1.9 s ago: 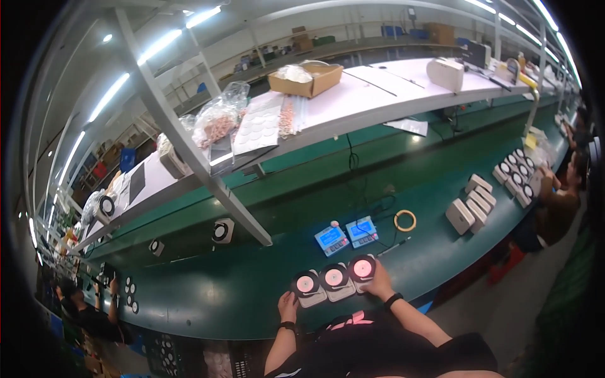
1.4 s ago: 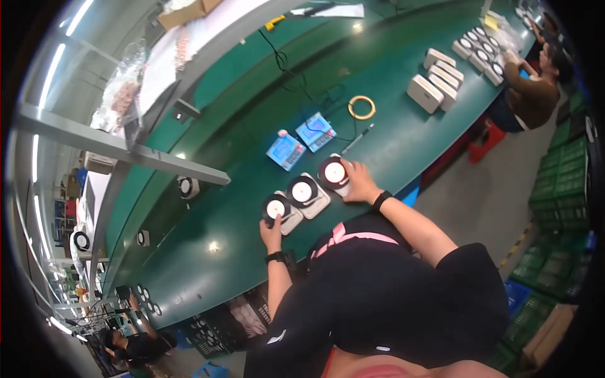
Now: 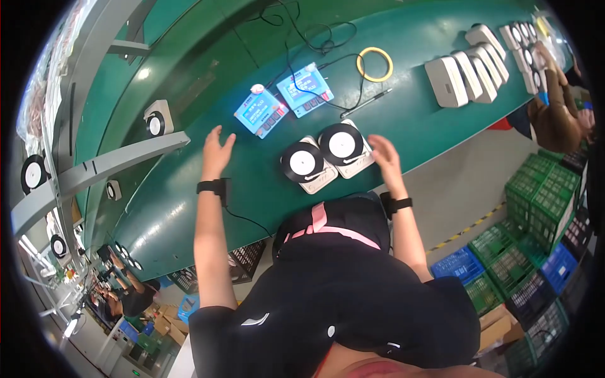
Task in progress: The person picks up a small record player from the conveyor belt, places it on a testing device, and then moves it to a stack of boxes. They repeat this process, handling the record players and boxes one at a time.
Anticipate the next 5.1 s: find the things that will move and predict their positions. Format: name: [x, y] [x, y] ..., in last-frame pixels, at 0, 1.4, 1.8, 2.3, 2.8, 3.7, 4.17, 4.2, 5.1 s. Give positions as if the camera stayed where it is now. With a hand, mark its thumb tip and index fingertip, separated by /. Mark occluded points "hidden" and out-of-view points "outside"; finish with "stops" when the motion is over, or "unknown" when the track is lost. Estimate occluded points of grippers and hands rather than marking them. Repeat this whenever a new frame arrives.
small white record player with black disc: [158, 120] [158, 120] [158, 120] [158, 120] [158, 120] [229, 170] [258, 160] [258, 160] [257, 150]
right hand: [374, 150]/[374, 137] [358, 156]/[366, 133] [355, 157]/[367, 133] [350, 162]/[365, 130] [351, 168]/[366, 136] [353, 167]/[367, 137] [350, 160]/[366, 132] [351, 160]/[366, 131] [347, 166]/[360, 134]

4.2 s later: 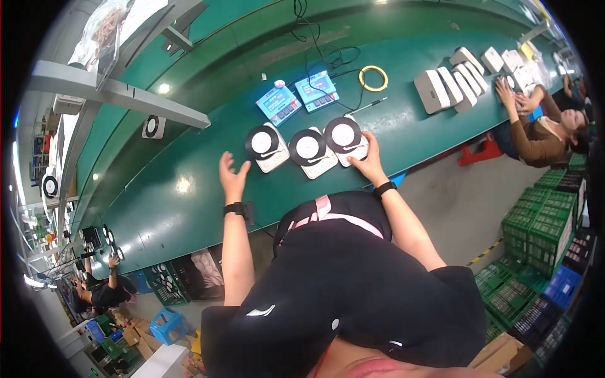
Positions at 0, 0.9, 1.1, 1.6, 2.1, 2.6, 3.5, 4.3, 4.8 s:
small white record player with black disc: [346, 140] [346, 139] [351, 139] [380, 133] [402, 128] [421, 98] [434, 91] stops
small white record player with black disc: [312, 152] [312, 152] [312, 152] [312, 152] [312, 152] [312, 152] [312, 152] [328, 145] [327, 146]
small white record player with black disc: [268, 147] [268, 143] [269, 144] [269, 143] [270, 145] [268, 154] [286, 163] [295, 161] [295, 161]
left hand: [249, 163]/[228, 153] [267, 161]/[253, 152] [267, 162]/[253, 152] [265, 163]/[252, 152] [253, 147]/[247, 146] [258, 163]/[258, 171] [274, 171]/[272, 178] [267, 168]/[273, 168] [267, 169]/[273, 169]
right hand: [350, 157]/[365, 132] [347, 161]/[360, 129] [351, 160]/[366, 129] [378, 150]/[396, 133] [406, 137]/[421, 129] [422, 107]/[438, 100] [350, 149]/[358, 126] [342, 156]/[341, 133] [341, 159]/[341, 135]

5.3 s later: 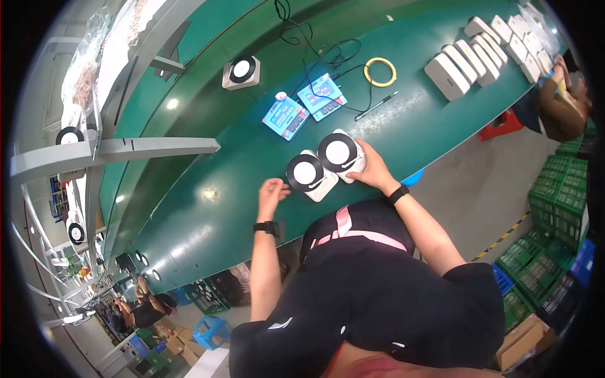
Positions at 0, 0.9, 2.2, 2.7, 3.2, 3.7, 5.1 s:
small white record player with black disc: [342, 156] [343, 162] [346, 149] [346, 149] [346, 148] [341, 151] [431, 88]
small white record player with black disc: [241, 73] [264, 57] [279, 184] [279, 183] [278, 183] [278, 183] [272, 186]
left hand: [280, 181]/[282, 182] [262, 72]/[259, 43] [282, 199]/[268, 192] [283, 199]/[270, 193] [282, 199]/[268, 193] [279, 200]/[268, 194] [269, 202]/[263, 195]

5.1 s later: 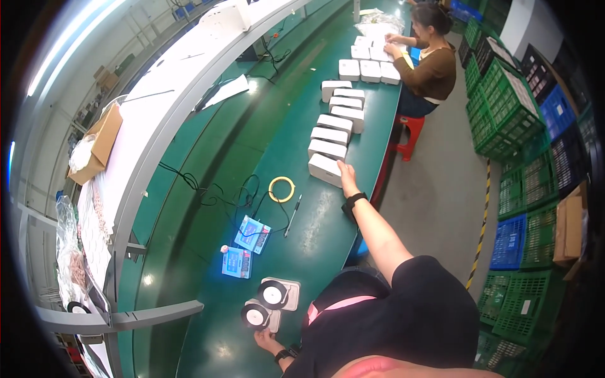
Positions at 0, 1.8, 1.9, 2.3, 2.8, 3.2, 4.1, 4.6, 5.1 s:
small white record player with black disc: [279, 294] [279, 294] [279, 294] [279, 294] [292, 272] [292, 271] [293, 267] [288, 278] [290, 272]
small white record player with black disc: [260, 317] [269, 316] [273, 305] [279, 293] [281, 293] [280, 292] [281, 288] [276, 300] [277, 295]
left hand: [265, 330]/[259, 328] [273, 323]/[260, 322] [277, 317]/[263, 316] [274, 315]/[269, 309] [275, 314]/[273, 309] [276, 312]/[273, 307] [280, 307]/[275, 303] [277, 315]/[270, 310] [275, 315]/[269, 310]

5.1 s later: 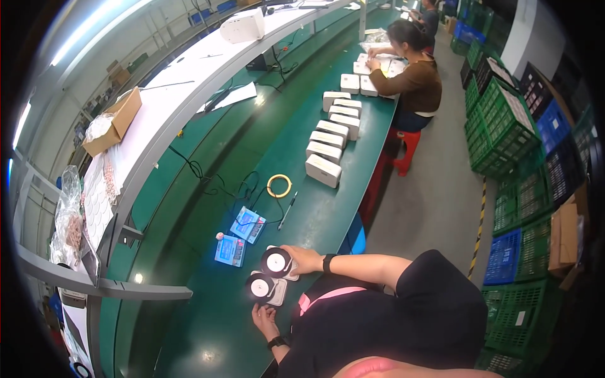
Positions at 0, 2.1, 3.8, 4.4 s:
small white record player with black disc: [280, 263] [279, 263] [308, 194] [313, 181]
right hand: [292, 274]/[281, 248] [293, 274]/[283, 248] [319, 204]/[320, 187] [320, 192]/[329, 174]

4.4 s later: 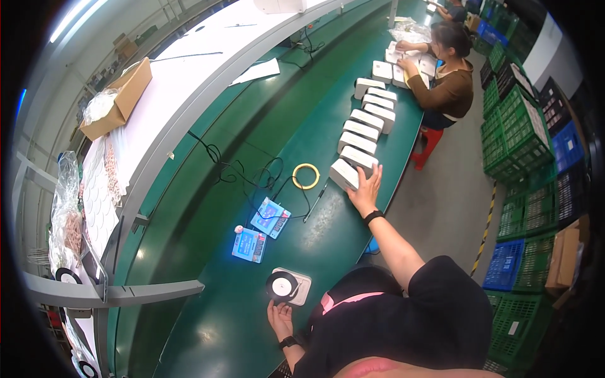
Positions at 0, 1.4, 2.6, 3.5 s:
small white record player with black disc: [346, 177] [351, 163] stops
small white record player with black disc: [287, 287] [308, 254] [313, 244] [310, 248]
left hand: [273, 307]/[271, 300] [297, 279]/[291, 272] [279, 292]/[280, 284] [278, 291]/[279, 284]
right hand: [349, 187]/[361, 169] [331, 238]/[327, 221] [330, 247]/[321, 230] [324, 255]/[313, 230]

